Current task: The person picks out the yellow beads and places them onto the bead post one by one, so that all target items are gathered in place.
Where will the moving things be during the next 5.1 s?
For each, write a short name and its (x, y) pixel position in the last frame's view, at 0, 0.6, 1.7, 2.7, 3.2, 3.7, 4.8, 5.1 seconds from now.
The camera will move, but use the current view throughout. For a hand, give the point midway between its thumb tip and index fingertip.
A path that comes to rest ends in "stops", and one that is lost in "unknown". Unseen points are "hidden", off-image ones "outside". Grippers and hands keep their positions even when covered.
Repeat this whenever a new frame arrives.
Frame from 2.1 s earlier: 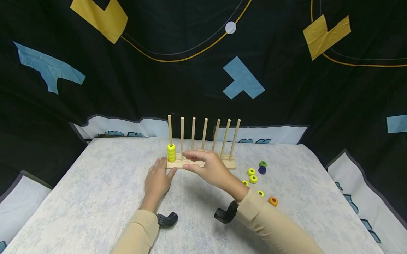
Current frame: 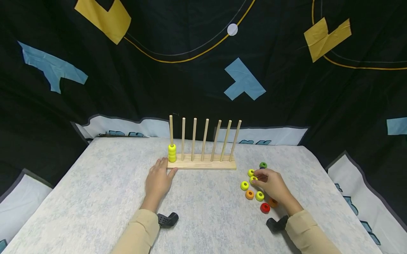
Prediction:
yellow bead: (253, 179) (254, 180) (225, 167) (211, 136) (207, 118) (196, 111) (172, 113) (171, 125)
right hand: (247, 177) (246, 179) (217, 166) (205, 136) (201, 117) (191, 110) (167, 113) (167, 114)

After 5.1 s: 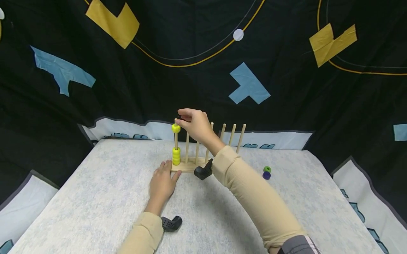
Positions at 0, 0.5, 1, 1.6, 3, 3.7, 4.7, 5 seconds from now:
yellow bead: (176, 128) (176, 146) stops
yellow bead: hidden hidden (256, 176) (256, 176) (254, 176) (255, 176) (236, 176) (225, 173)
right hand: (172, 117) (175, 122) (184, 142) (194, 171) (249, 171) (248, 174) (229, 175) (218, 172)

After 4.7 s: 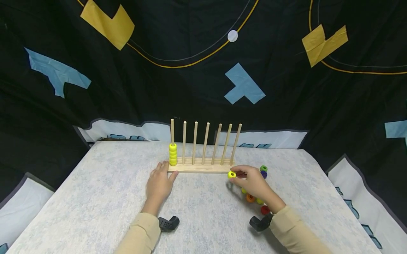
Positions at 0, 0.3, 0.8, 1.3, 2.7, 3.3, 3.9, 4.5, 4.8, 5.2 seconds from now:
yellow bead: (232, 175) (221, 172) (214, 158) (211, 137) (190, 116) (176, 116) (172, 130) (173, 142) stops
right hand: (225, 174) (214, 172) (207, 159) (205, 137) (185, 116) (172, 116) (168, 117) (174, 120) (179, 129) (192, 147)

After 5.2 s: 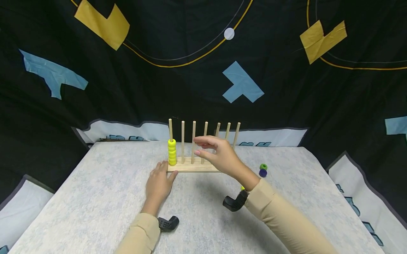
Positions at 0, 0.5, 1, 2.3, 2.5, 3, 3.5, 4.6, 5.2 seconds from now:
yellow bead: (242, 188) (242, 188) (242, 188) (244, 183) (242, 179) (232, 170) (219, 160) (197, 117) (180, 116)
right hand: (190, 146) (215, 154) (233, 165) (237, 181) (235, 177) (224, 169) (211, 159) (190, 116) (175, 114)

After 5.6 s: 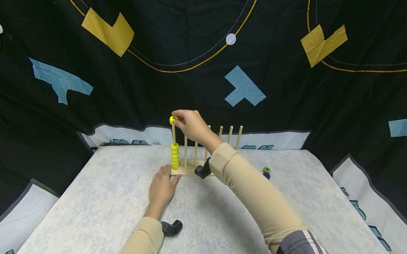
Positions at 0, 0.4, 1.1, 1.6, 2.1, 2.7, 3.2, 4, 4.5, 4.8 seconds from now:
yellow bead: (173, 120) (173, 128) (174, 141) stops
yellow bead: (263, 203) (263, 203) (263, 203) (263, 203) (263, 203) (263, 203) (263, 203) (264, 199) (263, 196) (258, 189)
right hand: (168, 119) (168, 122) (177, 128) (185, 149) (201, 164) (239, 170) (256, 190) (255, 198) (254, 195) (250, 189)

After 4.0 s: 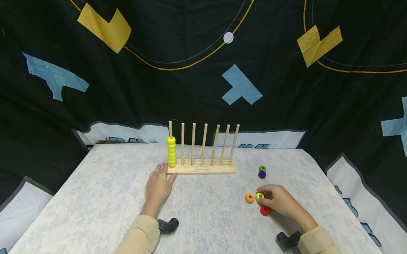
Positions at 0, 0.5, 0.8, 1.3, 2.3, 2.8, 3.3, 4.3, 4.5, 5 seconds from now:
yellow bead: (259, 197) (259, 195) (254, 187) (238, 179) (207, 147) (203, 123) (186, 115) (169, 125) (171, 135) (171, 135)
right hand: (251, 196) (250, 193) (246, 187) (229, 178) (200, 148) (197, 121) (180, 115) (164, 120) (165, 119) (167, 124)

